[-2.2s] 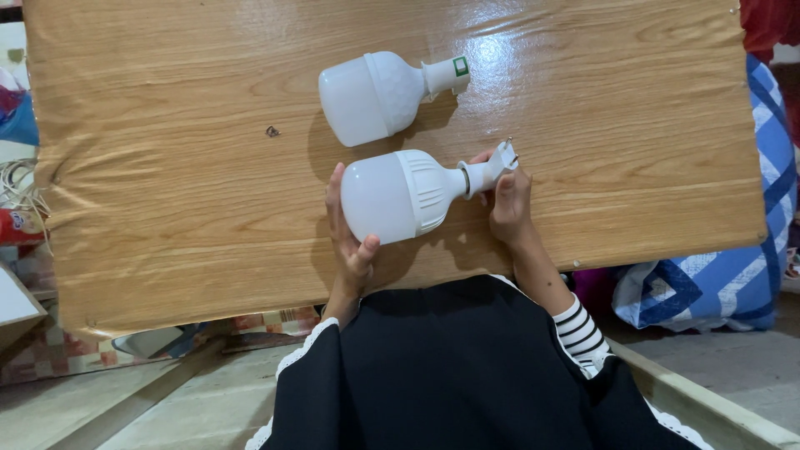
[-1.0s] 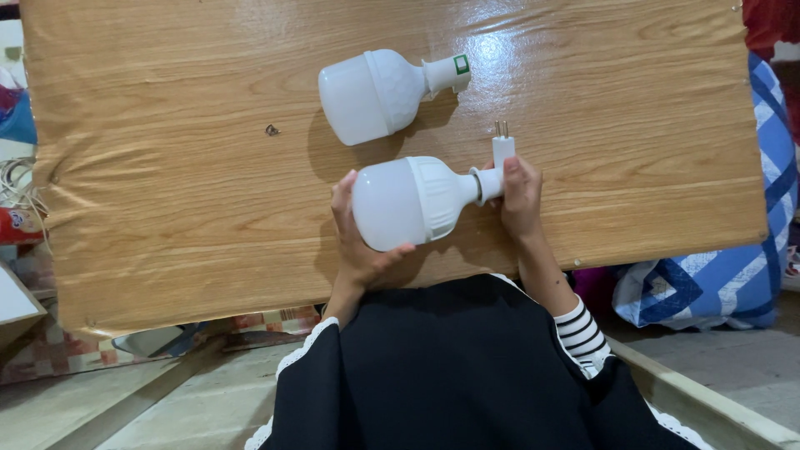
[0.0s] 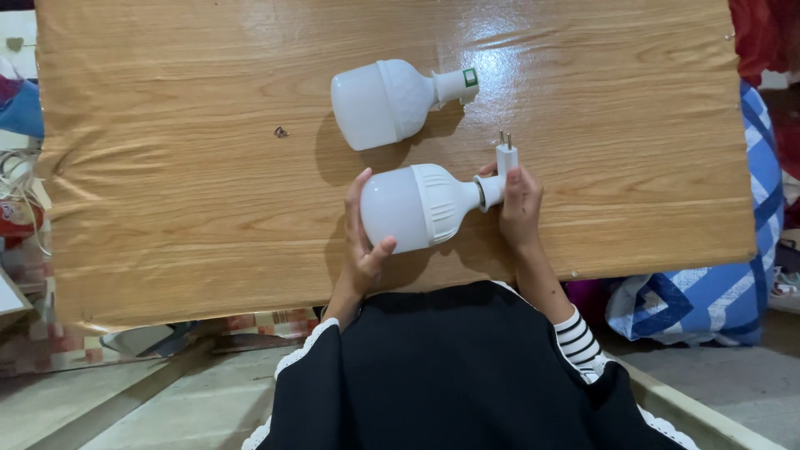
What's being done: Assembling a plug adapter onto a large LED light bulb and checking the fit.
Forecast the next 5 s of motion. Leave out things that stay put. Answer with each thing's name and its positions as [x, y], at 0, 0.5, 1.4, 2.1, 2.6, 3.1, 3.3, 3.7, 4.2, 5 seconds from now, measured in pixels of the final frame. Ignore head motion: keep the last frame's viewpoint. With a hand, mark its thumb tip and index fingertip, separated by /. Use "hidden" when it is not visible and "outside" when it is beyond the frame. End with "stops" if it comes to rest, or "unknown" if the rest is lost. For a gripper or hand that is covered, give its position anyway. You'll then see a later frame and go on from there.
left hand: [396, 239]/[365, 173] [365, 219]/[361, 172] [379, 227]/[370, 172] [395, 244]/[351, 165] [371, 219]/[372, 174] [408, 247]/[360, 164] [408, 241]/[360, 160] [395, 231]/[366, 172] [404, 261]/[372, 170] [363, 223]/[337, 162]
right hand: [515, 170]/[486, 172] [501, 191]/[484, 171] [517, 177]/[487, 174] [520, 160]/[485, 176] [528, 188]/[494, 158] [525, 160]/[487, 169] [518, 158]/[485, 167] [515, 160]/[483, 172] [516, 157]/[483, 174] [493, 169]/[476, 173]

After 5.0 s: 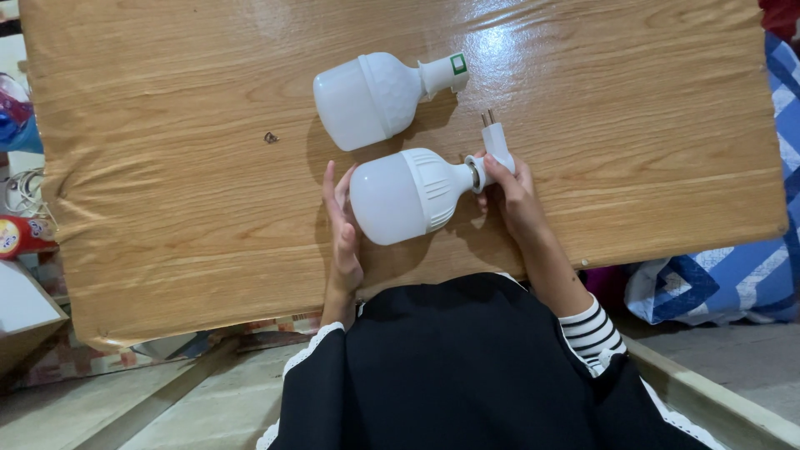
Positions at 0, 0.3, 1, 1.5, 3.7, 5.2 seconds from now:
white plug socket adapter: [494, 159] [497, 158] [491, 161] [491, 158] [491, 169] [495, 179]
left hand: [352, 227]/[328, 162] [308, 279]/[315, 266] [294, 341]/[288, 348] [317, 320]/[311, 329] unknown
right hand: [490, 160]/[474, 164] [493, 158]/[478, 163] [484, 162]/[473, 166] [484, 159]/[473, 163] [486, 167]/[484, 160] [486, 190]/[479, 173]

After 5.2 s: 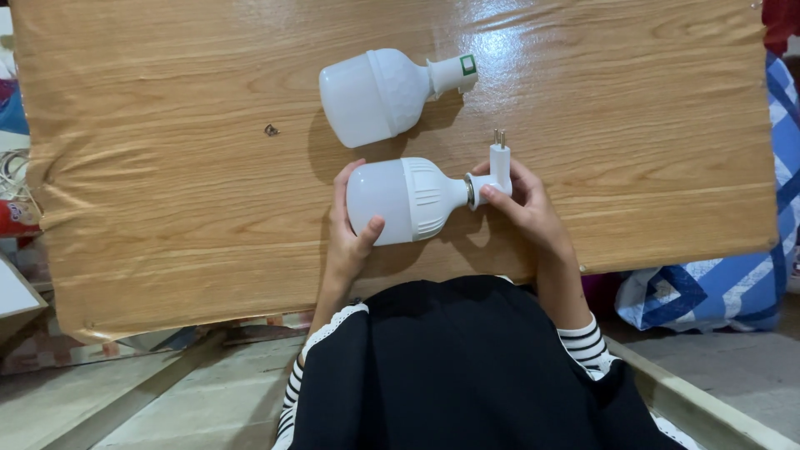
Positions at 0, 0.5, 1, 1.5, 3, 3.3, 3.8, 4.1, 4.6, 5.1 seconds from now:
white plug socket adapter: [492, 180] [498, 173] [490, 190] [500, 177] [504, 183] [507, 178] [504, 180] [507, 178] [509, 174] [497, 189]
left hand: [382, 218]/[359, 163] [410, 247]/[357, 163] [360, 219]/[355, 166] [396, 245]/[339, 160] [405, 238]/[357, 170] [412, 256]/[352, 167] [406, 247]/[351, 176] [385, 247]/[342, 181] [403, 249]/[346, 170] [374, 238]/[343, 173]
right hand: [483, 190]/[477, 174] [489, 179]/[480, 175] [471, 206]/[474, 180] [484, 194]/[487, 170] [490, 199]/[489, 175] [495, 192]/[491, 172] [491, 195]/[488, 173] [493, 192]/[490, 169] [498, 187]/[491, 169] [483, 205]/[483, 179]

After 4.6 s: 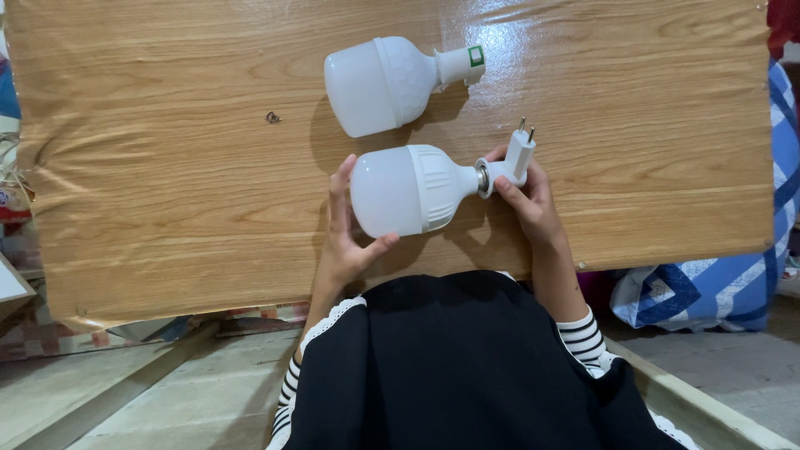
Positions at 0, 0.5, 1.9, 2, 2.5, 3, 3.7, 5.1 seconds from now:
white LED bulb with ribbed neck: [409, 190] [394, 193] [390, 187] [391, 186] [397, 187] [391, 185] stops
white plug socket adapter: [509, 166] [496, 181] [500, 168] [500, 169] [490, 171] [496, 166] [499, 171] [496, 162]
left hand: [401, 239]/[344, 158] [373, 227]/[341, 161] [361, 212]/[334, 158] [366, 211]/[335, 156] [379, 209]/[340, 155] [362, 208]/[335, 154] [349, 205]/[336, 153] [341, 201]/[339, 153]
right hand: [498, 179]/[491, 160] [482, 197]/[483, 171] [485, 182]/[489, 156] [484, 183]/[487, 158] [474, 187]/[478, 162] [481, 181]/[489, 145] [520, 155]/[503, 141] [476, 184]/[485, 154]

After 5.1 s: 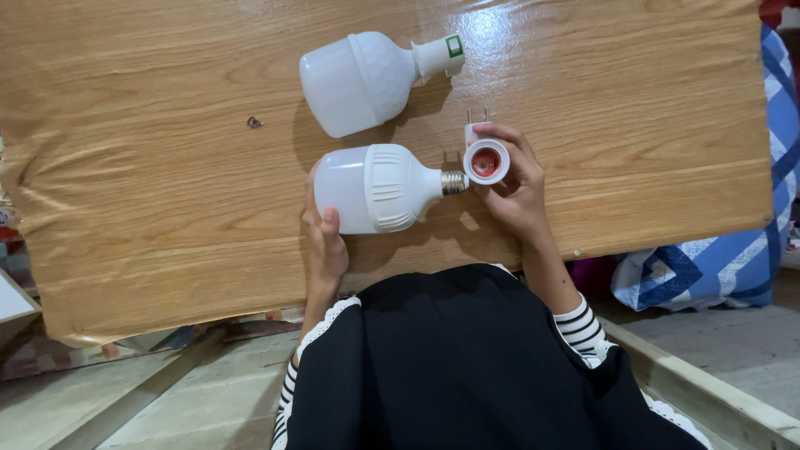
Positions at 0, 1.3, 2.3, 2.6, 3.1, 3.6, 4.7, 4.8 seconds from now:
white LED bulb with ribbed neck: [378, 189] [374, 186] [378, 187] [373, 185] [369, 182] [355, 181] stops
white plug socket adapter: [485, 156] [463, 166] [458, 164] [462, 161] [468, 155] [478, 162] [475, 171] [474, 173]
left hand: [327, 207]/[326, 157] [322, 207]/[320, 157] [337, 206]/[323, 157] [328, 206]/[323, 160] [323, 205]/[321, 160] [302, 212]/[325, 171] [305, 214]/[318, 170] [304, 215]/[315, 171]
right hand: [467, 179]/[473, 149] [453, 183]/[455, 156] [451, 180]/[453, 156] [453, 178]/[457, 155] [452, 183]/[461, 148] [471, 186]/[467, 151] [453, 202]/[459, 170] [451, 201]/[458, 174]

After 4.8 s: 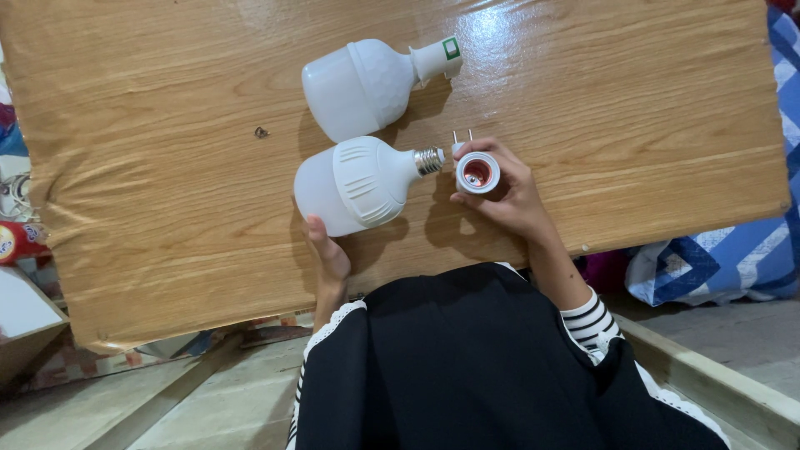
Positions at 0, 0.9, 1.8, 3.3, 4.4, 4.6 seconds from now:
white LED bulb with ribbed neck: [356, 184] [376, 196] [372, 197] [365, 198] [381, 193] [378, 194]
white plug socket adapter: [475, 170] [467, 171] [467, 174] [459, 178] [474, 167] [474, 172]
left hand: [308, 217]/[320, 174] [344, 233]/[315, 170] [340, 233]/[312, 168] [329, 231]/[305, 170] [350, 241]/[316, 171] [351, 232]/[317, 172]
right hand: [453, 199]/[459, 172] [461, 189]/[476, 158] [459, 197]/[472, 168] [454, 192]/[455, 160] [478, 163]/[468, 151] [477, 173]/[485, 145]

